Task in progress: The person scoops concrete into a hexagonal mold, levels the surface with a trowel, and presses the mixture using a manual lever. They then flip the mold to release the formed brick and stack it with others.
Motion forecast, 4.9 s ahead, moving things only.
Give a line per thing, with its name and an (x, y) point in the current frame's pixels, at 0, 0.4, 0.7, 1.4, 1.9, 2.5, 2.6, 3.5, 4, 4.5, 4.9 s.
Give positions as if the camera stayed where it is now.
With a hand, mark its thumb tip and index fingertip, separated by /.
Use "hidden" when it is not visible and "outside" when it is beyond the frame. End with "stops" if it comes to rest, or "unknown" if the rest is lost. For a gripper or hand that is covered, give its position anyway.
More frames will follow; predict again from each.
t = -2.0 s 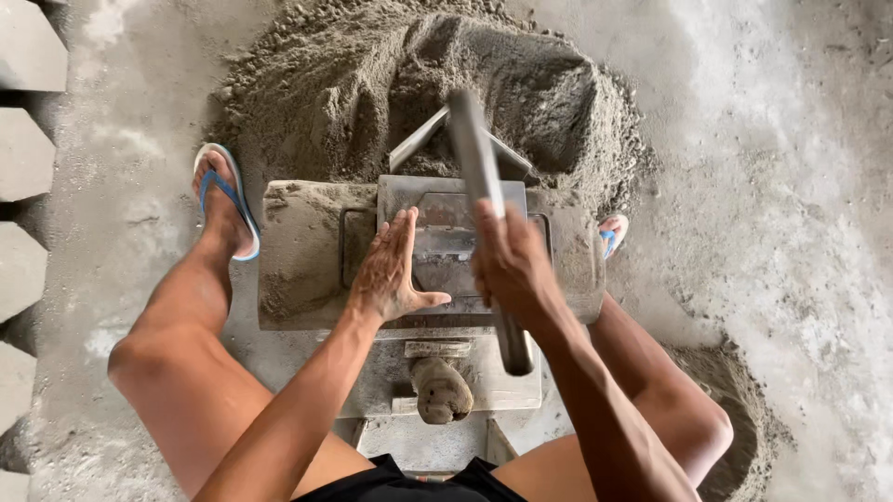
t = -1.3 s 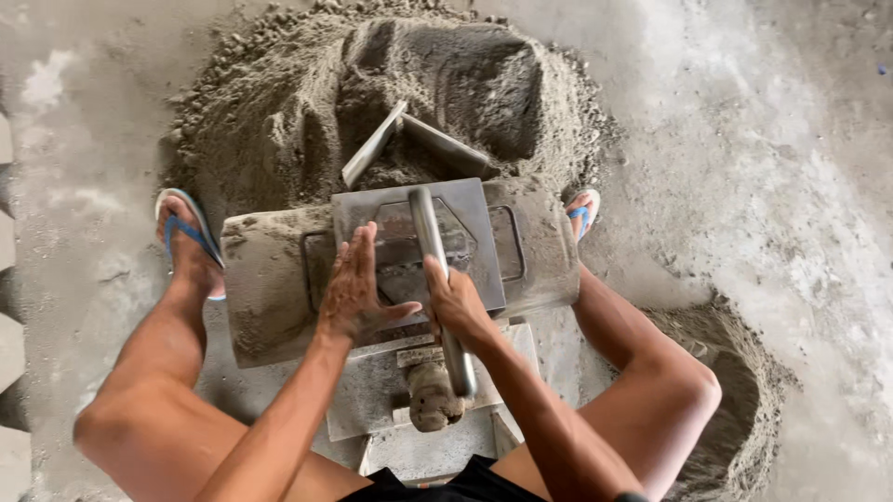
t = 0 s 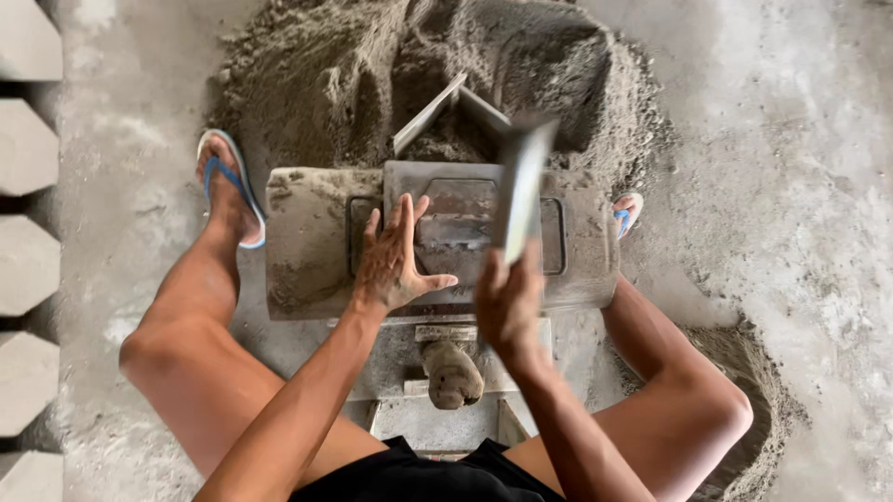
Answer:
steel bar: (515, 234) (557, 168) (497, 242) (498, 266) (502, 271) (478, 283) (483, 266) (514, 226) (509, 236) (489, 233) (492, 260)
right hand: (493, 256)/(491, 258) (534, 214)/(511, 227) (487, 228)/(483, 265) (481, 263)/(485, 284) (486, 264)/(485, 294) (470, 275)/(471, 294) (471, 249)/(467, 279) (499, 260)/(505, 263) (491, 265)/(500, 277) (479, 265)/(489, 279) (482, 278)/(487, 294)

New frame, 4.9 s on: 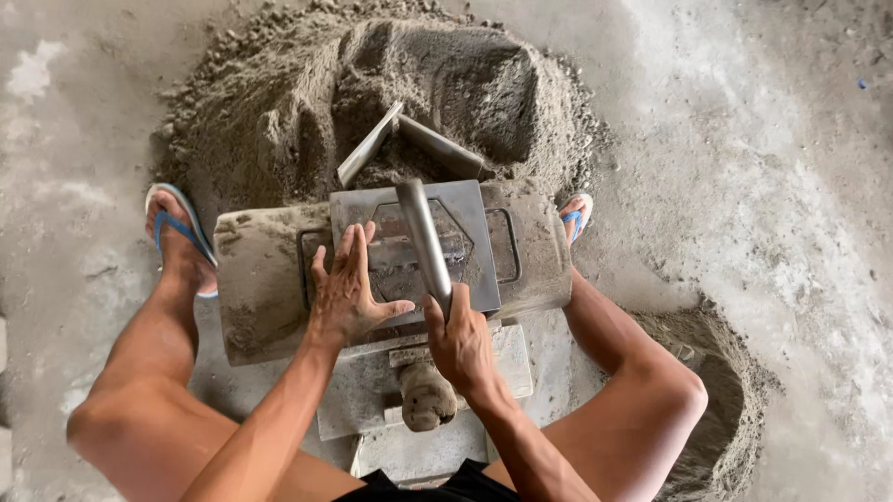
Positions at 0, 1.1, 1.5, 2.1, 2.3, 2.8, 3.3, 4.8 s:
steel bar: (437, 279) (437, 288) (437, 287) (538, 270) (562, 263) (565, 253) stops
square steel mold with handles: (416, 254) (416, 254) (416, 254) (416, 254) (416, 254) (416, 254) (415, 298) (428, 374)
left hand: (417, 312)/(366, 233) (419, 313)/(366, 233) (416, 318)/(362, 236) (520, 238)/(522, 191) (544, 227)/(562, 200) (306, 219)/(303, 218) (305, 282)/(317, 296) (351, 383)/(353, 392)
right hand: (426, 299)/(438, 313) (423, 305)/(438, 320) (426, 308)/(432, 326) (528, 273)/(545, 289) (558, 263)/(573, 273) (550, 248)/(563, 231) (500, 250)/(496, 244) (494, 357)/(497, 352)

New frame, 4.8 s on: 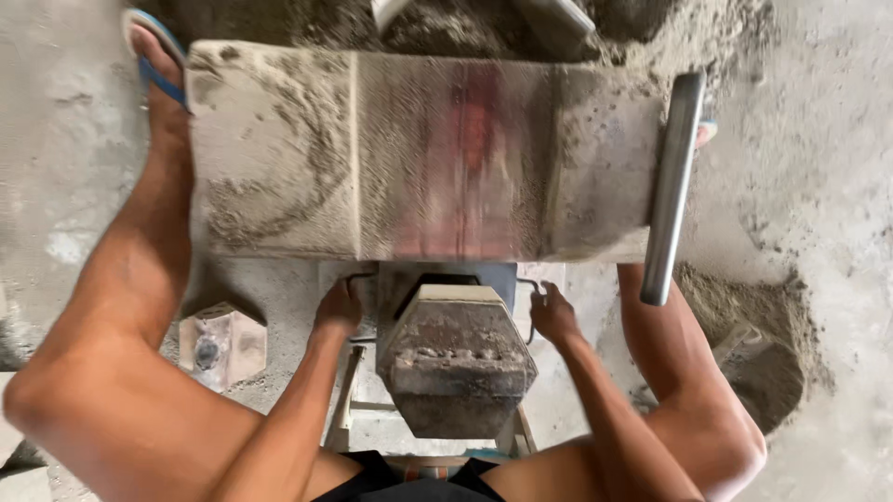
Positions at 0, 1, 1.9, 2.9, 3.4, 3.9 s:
square steel mold with handles: (446, 300) (387, 321) stops
hexagonal steel press plate with grip: (458, 371) (458, 371) (465, 353) (401, 268) (210, 167) (221, 194)
left hand: (357, 289)/(358, 297) outside (459, 427)/(465, 365) (406, 324)/(394, 279) (231, 159)/(187, 151) (305, 267)/(327, 255)
right hand: (529, 297)/(532, 291) (206, 266)/(162, 242) (483, 416)/(478, 365) (409, 310)/(403, 274) (218, 127)/(194, 138) (462, 240)/(449, 208)

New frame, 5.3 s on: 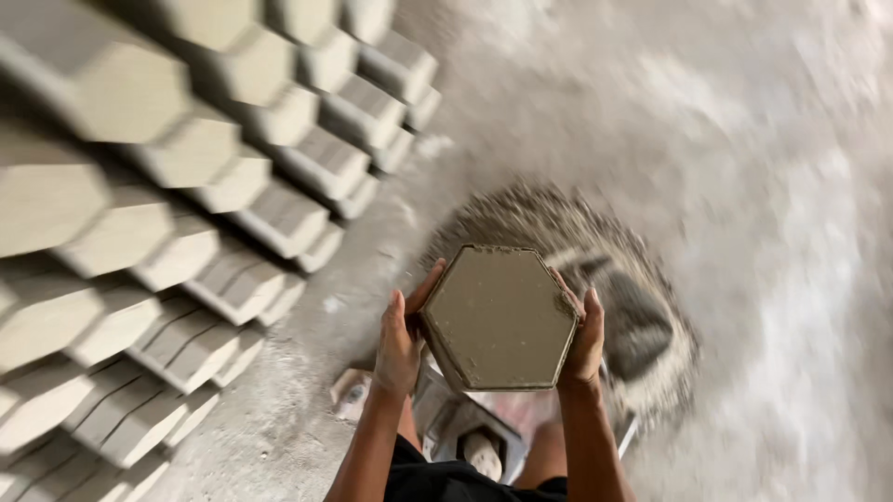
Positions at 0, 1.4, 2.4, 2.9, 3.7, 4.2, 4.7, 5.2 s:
hexagonal concrete brick: (498, 318) outside hidden outside outside outside outside outside
left hand: (412, 316)/(430, 286) outside unknown
right hand: (591, 301)/(554, 282) outside unknown

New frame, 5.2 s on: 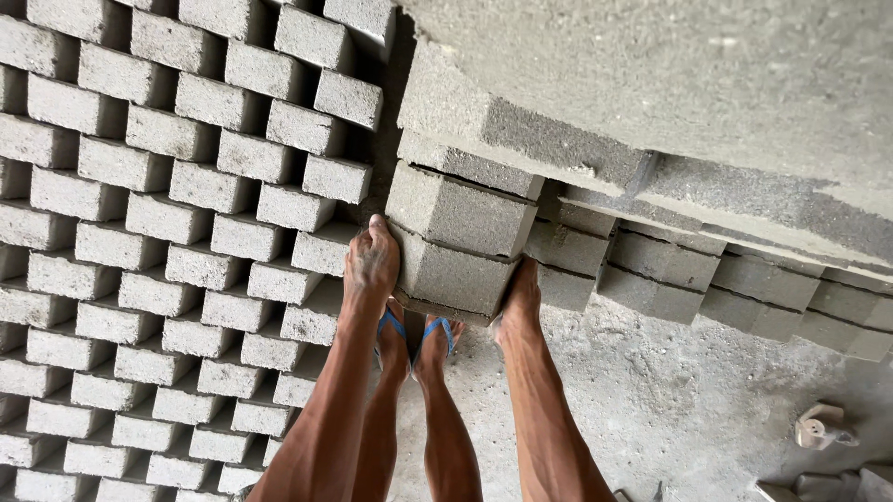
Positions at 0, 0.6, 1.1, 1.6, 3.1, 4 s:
hexagonal concrete brick: (449, 275) (425, 278) (421, 277) (421, 277) hidden hidden
black hexagonal base plate: (442, 310) (432, 305) (449, 307) (426, 339) outside outside
left hand: (372, 225)/(401, 262) (345, 269)/(367, 258) (366, 283)/(381, 268) (340, 339)/(360, 312) outside outside
right hand: (520, 265)/(506, 260) (515, 302)/(506, 287) (524, 326)/(507, 314) (506, 358)/(488, 349) outside outside

